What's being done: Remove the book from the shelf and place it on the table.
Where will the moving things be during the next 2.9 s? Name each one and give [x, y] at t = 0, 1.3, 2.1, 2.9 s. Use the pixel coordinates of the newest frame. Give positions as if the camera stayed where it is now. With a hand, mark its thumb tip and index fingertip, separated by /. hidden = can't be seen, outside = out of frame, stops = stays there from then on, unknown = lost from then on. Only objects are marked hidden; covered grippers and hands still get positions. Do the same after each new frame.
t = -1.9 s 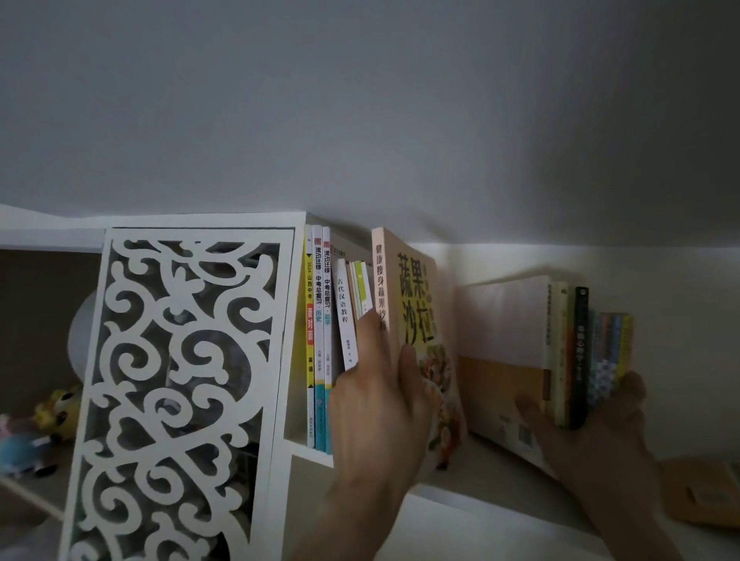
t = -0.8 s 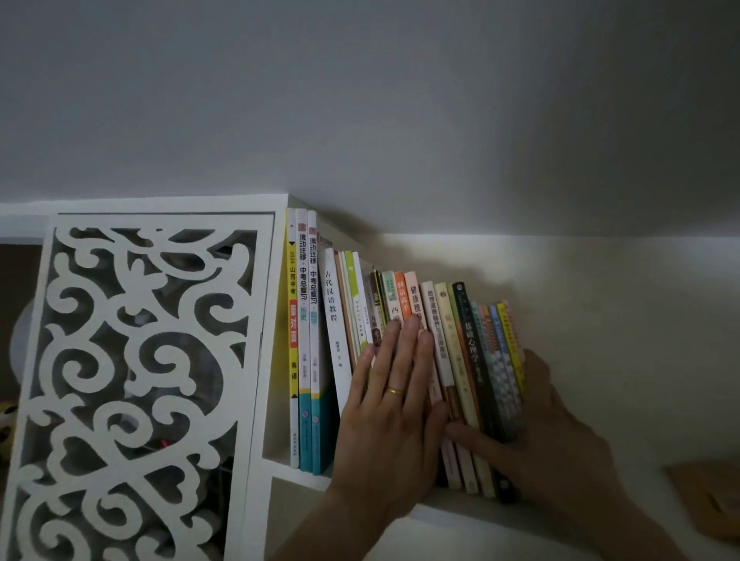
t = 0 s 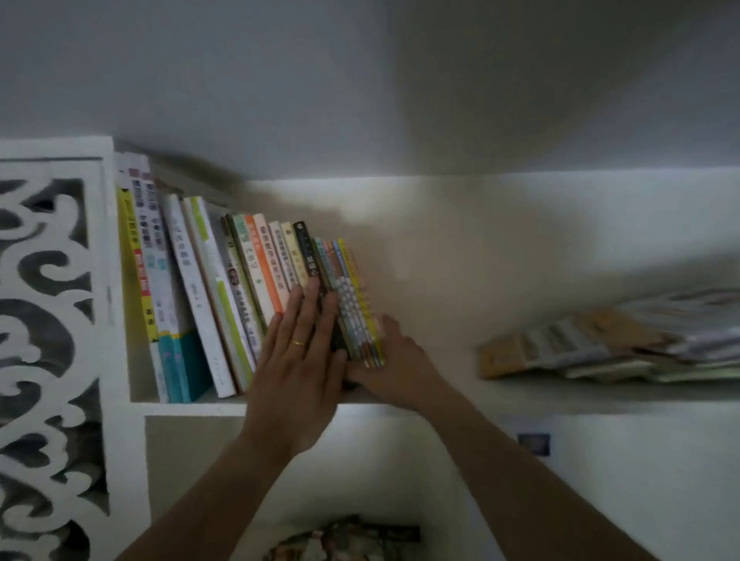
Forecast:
bunch of books with black, cream and colorful spines: [330, 295] [301, 298] stops
bunch of red magazines: [659, 326] outside [490, 245] [383, 290]
thin orange storybook: [555, 345] [690, 305] [426, 252] [362, 303]
left hand: [339, 349]/[327, 299] outside/[695, 287] [465, 280]/[428, 244] [369, 296]/[357, 269]
right hand: [339, 365]/[376, 314] outside [447, 330]/[450, 283] [387, 368]/[382, 302]

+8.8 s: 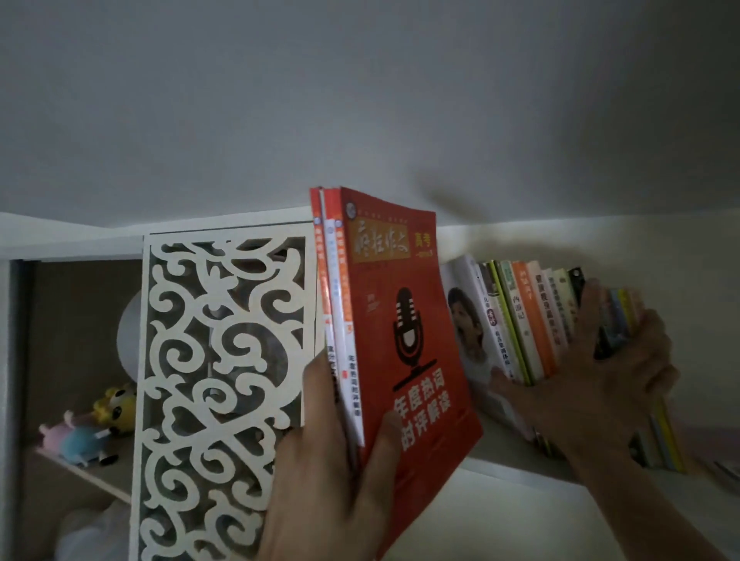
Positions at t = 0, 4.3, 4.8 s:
peach salad cookbook: [552, 324] hidden [477, 317]
bunch of books with black, cream and colorful spines: [607, 335] hidden [531, 356]
bunch of red magazines: [393, 359] [403, 302] [403, 302]
white book with dark photo on cover: hidden [376, 261] [366, 314]
bunch of books with child portrait cover: [503, 335] hidden [449, 320]
left hand: [409, 420]/[363, 350] [417, 297]/[395, 239] [370, 342]/[350, 294]

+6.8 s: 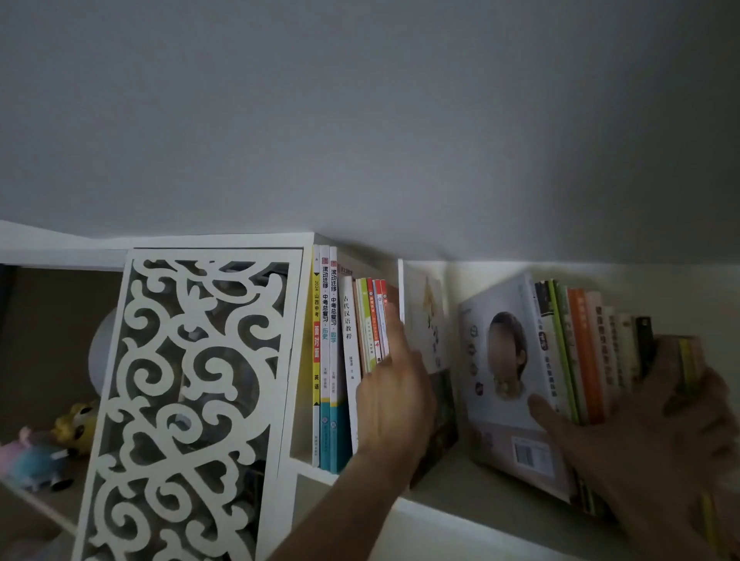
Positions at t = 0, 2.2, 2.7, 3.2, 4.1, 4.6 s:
peach salad cookbook: [602, 359] [452, 388] stops
bunch of books with black, cream and colorful spines: [647, 364] [498, 399] stops
white book with dark photo on cover: [425, 359] [401, 359] stops
thin orange storybook: hidden [541, 374] [561, 408] stops
bunch of books with child portrait cover: [538, 376] [426, 366] stops
left hand: [417, 352]/[394, 305] [491, 485]/[485, 402] [724, 558]/[646, 459] outside outside outside/[723, 454]
right hand: [540, 395]/[668, 344] [490, 417]/[541, 407] [638, 509]/[666, 454] unknown

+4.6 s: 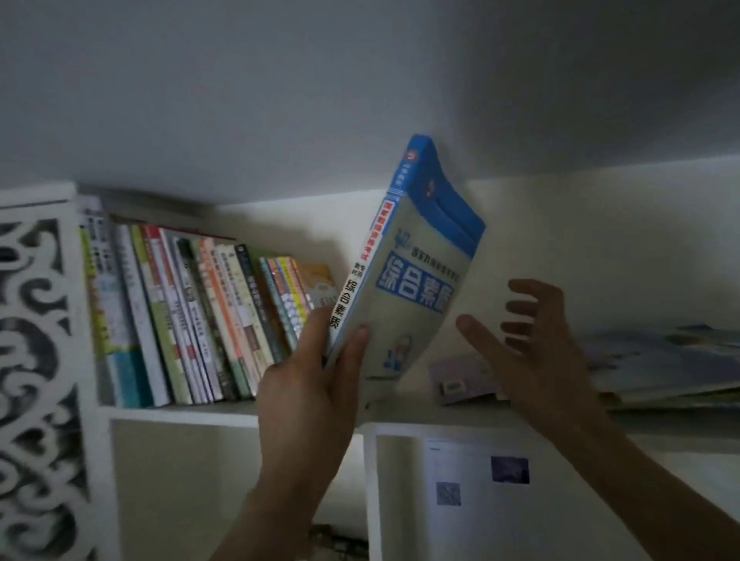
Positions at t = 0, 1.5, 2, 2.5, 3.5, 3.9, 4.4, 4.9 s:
peach salad cookbook: [237, 318] [237, 318] [267, 301] [294, 286] [289, 287] [269, 286] [243, 307] [243, 307]
bunch of books with black, cream and colorful spines: [272, 312] [272, 312] [292, 307] [314, 301] [304, 295] [281, 299] [288, 321] [288, 321]
bunch of red magazines: [173, 312] [173, 312] [204, 341] [233, 369] [228, 359] [212, 367] [186, 312] [186, 312]
white book with dark photo on cover: [188, 312] hidden hidden [253, 375] [246, 369] [231, 375] [201, 315] [201, 315]
blue and white exam textbook: [405, 272] hidden hidden [36, 332] [137, 284] [123, 269] [124, 301] [124, 301]
thin orange storybook: [318, 289] [318, 289] [339, 298] [360, 307] [351, 299] [328, 294] [336, 313] [336, 313]
bunch of books with child portrait cover: [212, 318] hidden hidden [283, 293] [280, 285] [261, 285] [220, 309] [220, 309]

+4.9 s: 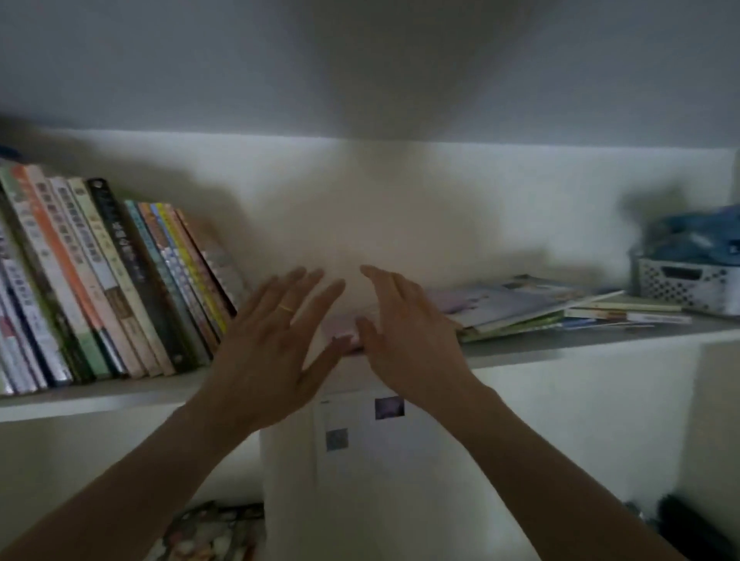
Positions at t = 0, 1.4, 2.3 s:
white Reader magazines: [520, 301] [342, 202] [250, 237]
thin purple book: [353, 327] [300, 235] [195, 231]
left hand: [343, 338]/[332, 281] [306, 235]/[280, 221] [238, 300]/[222, 245]
right hand: [359, 315]/[363, 267] [277, 298]/[266, 309] [234, 311]/[244, 284]

